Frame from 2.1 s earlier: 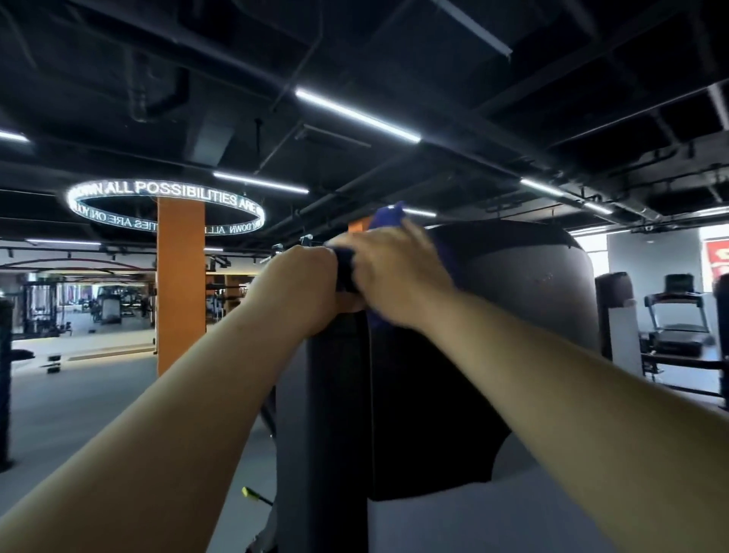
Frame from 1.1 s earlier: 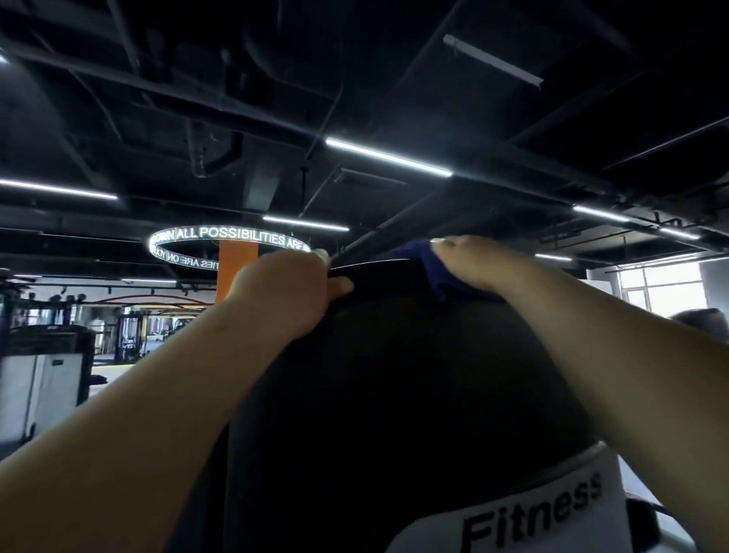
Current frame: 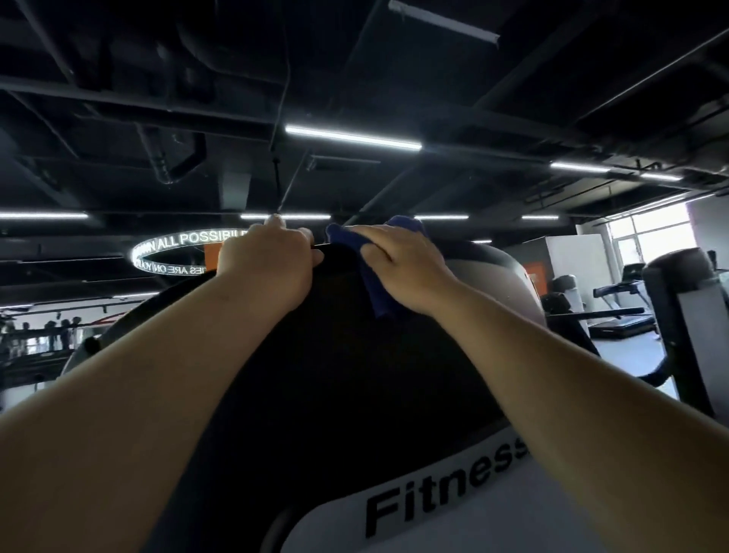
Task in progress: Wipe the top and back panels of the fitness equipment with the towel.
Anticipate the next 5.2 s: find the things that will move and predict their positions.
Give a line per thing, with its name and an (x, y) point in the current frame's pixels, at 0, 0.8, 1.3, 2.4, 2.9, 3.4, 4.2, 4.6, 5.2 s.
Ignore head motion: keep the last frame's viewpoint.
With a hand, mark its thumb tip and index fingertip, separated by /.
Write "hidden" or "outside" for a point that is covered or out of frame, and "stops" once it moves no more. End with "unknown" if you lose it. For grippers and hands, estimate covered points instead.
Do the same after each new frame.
blue towel: (379, 262) (458, 257) (497, 267) (554, 325) (538, 297) (518, 286) (433, 283) (374, 311) (303, 295)
left hand: (317, 246)/(309, 240) (449, 258)/(416, 233) (480, 279)/(457, 234) (484, 283)/(473, 235) (489, 280)/(482, 231) (445, 277)/(428, 225) (304, 275)/(308, 236) (262, 289)/(256, 250) (191, 311)/(189, 269)
right hand: (366, 241)/(349, 226) (465, 240)/(444, 228) (505, 249)/(486, 237) (551, 323)/(547, 301) (526, 285)/(525, 263) (497, 297)/(498, 259) (423, 329)/(395, 294) (361, 361)/(322, 333) (259, 348)/(227, 297)

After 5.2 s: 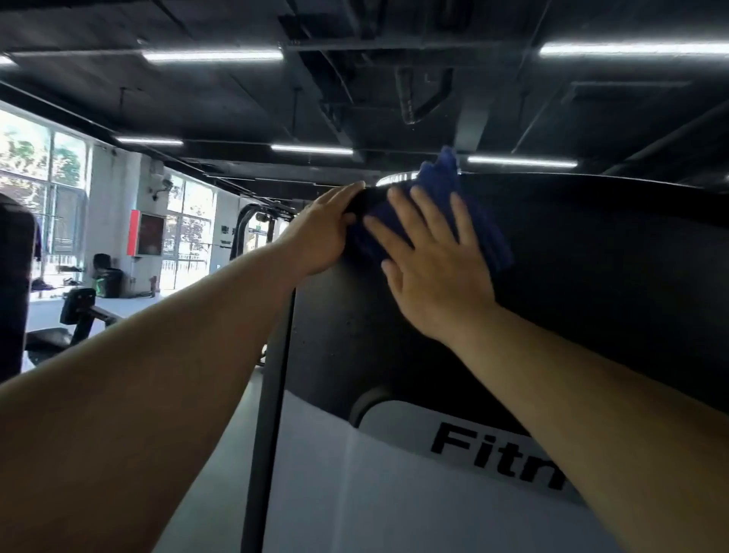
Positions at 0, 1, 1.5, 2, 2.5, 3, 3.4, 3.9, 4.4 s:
blue towel: (433, 217) (334, 238) (312, 313) (330, 350) (349, 357) (410, 373) (468, 353) (611, 380) (703, 402)
left hand: (352, 216)/(360, 183) (285, 280)/(298, 269) (278, 291)/(287, 269) (275, 364)/(271, 323) (274, 371)/(266, 334) (323, 373)/(307, 333) (379, 377)/(349, 332) (460, 404)/(440, 325) (592, 410)/(641, 305)
right hand: (382, 253)/(369, 205) (306, 271)/(299, 237) (291, 355)/(278, 326) (312, 375)/(297, 341) (316, 386)/(309, 343) (386, 404)/(371, 360) (444, 381)/(427, 335) (564, 381)/(604, 339) (646, 414)/(690, 363)

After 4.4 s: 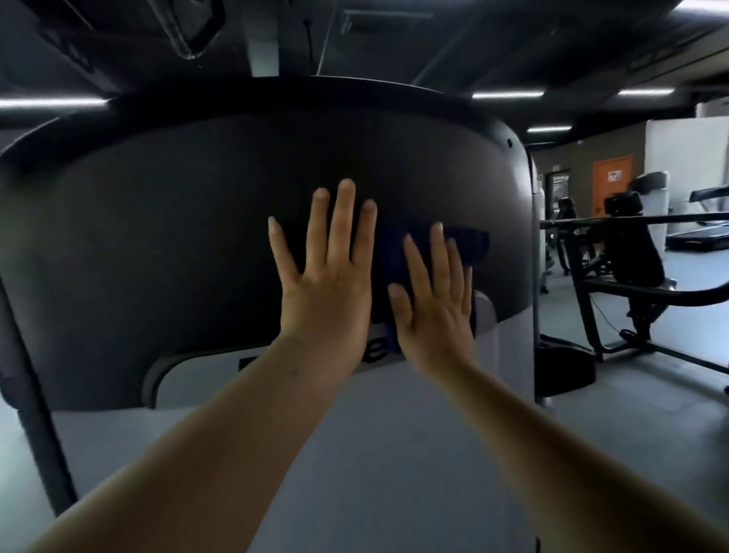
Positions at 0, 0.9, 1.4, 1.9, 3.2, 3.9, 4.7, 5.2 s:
blue towel: (427, 260) (495, 269) (502, 271) (527, 246) (530, 276) (417, 309) (327, 288) (455, 240)
left hand: (364, 296)/(362, 193) (404, 306)/(430, 193) (440, 304)/(448, 242) (457, 303)/(476, 218) (477, 344)/(471, 241) (421, 369)/(317, 319) (318, 395)/(213, 312) (430, 313)/(416, 209)
right hand: (398, 283)/(415, 233) (471, 268)/(495, 238) (487, 280)/(503, 248) (507, 254)/(521, 221) (505, 287)/(520, 254) (403, 348)/(387, 303) (297, 345)/(269, 301) (439, 285)/(425, 241)

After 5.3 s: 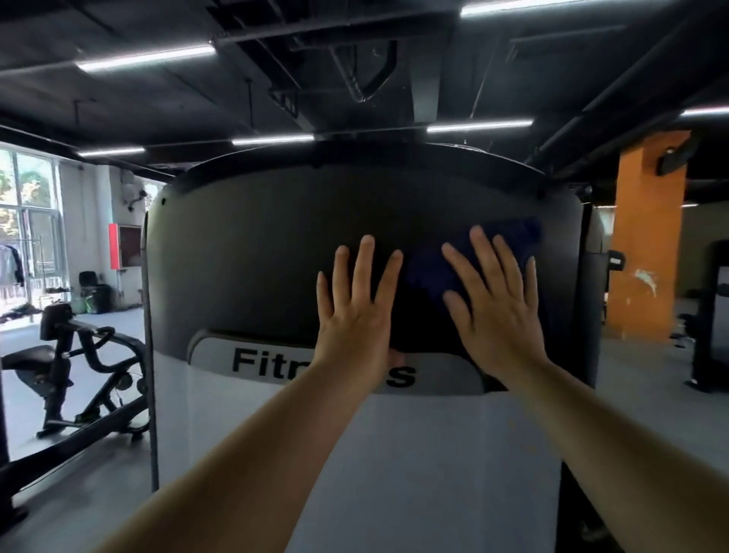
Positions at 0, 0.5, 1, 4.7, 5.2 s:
blue towel: (473, 265) (522, 299) (591, 264) (564, 353) (570, 388)
left hand: (408, 345)/(390, 244) (459, 318)/(458, 215) (524, 313)/(555, 220) (584, 390)/(574, 291) unknown
right hand: (452, 291)/(453, 245) (487, 313)/(504, 270) (562, 266)/(587, 238) (556, 343)/(552, 350) unknown

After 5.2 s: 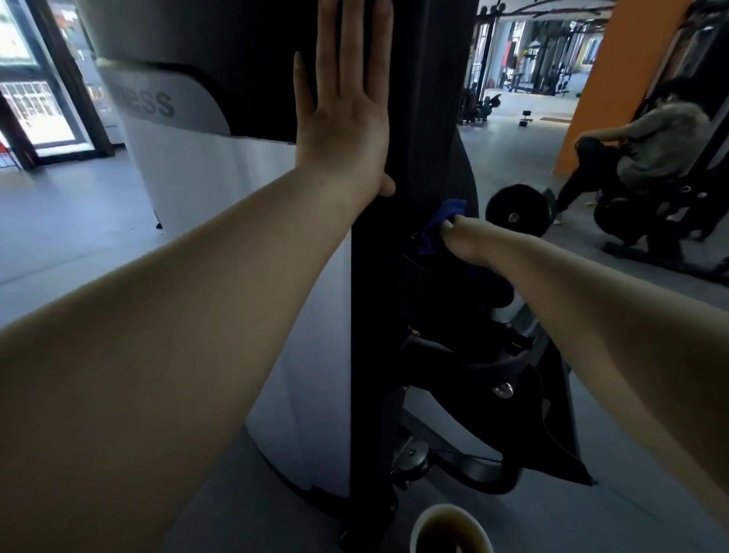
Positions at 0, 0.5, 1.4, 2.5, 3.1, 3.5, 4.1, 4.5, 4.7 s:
blue towel: (456, 193) (460, 238) (465, 244) (495, 270) (485, 258) (450, 233) (435, 237) (436, 233) (433, 226)

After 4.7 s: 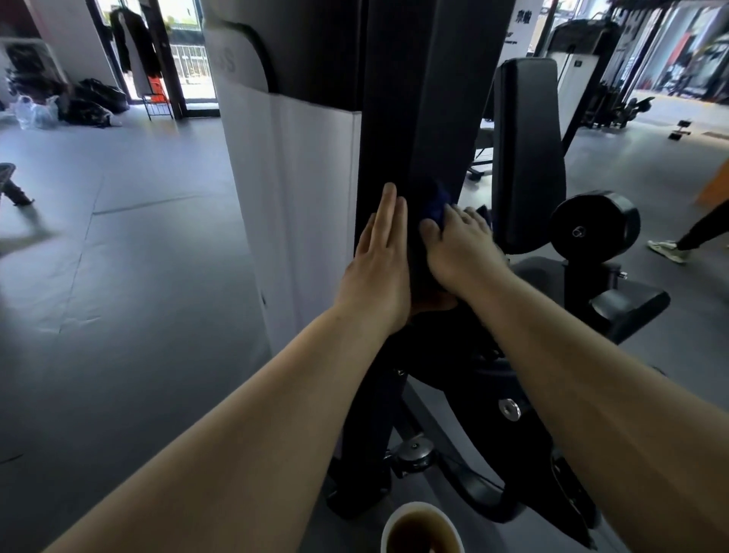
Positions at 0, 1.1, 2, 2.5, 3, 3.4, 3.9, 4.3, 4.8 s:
blue towel: (440, 211) (436, 263) (532, 289) (496, 288) (487, 249) (479, 254) (406, 280) (411, 281) (392, 272)
left hand: (445, 300)/(395, 193) (397, 296)/(388, 253) (480, 318)/(476, 303) (493, 315)/(481, 290) (480, 324)/(433, 270) (478, 314)/(434, 258) (422, 292)/(392, 275) (429, 306)/(403, 263) (394, 281)/(400, 268)
right hand: (428, 219)/(443, 206) (422, 295)/(417, 264) (490, 313)/(480, 300) (504, 293)/(485, 279) (477, 254)/(479, 232) (470, 254)/(468, 236) (470, 274)/(457, 267) (475, 282)/(459, 301) (469, 277)/(468, 303)

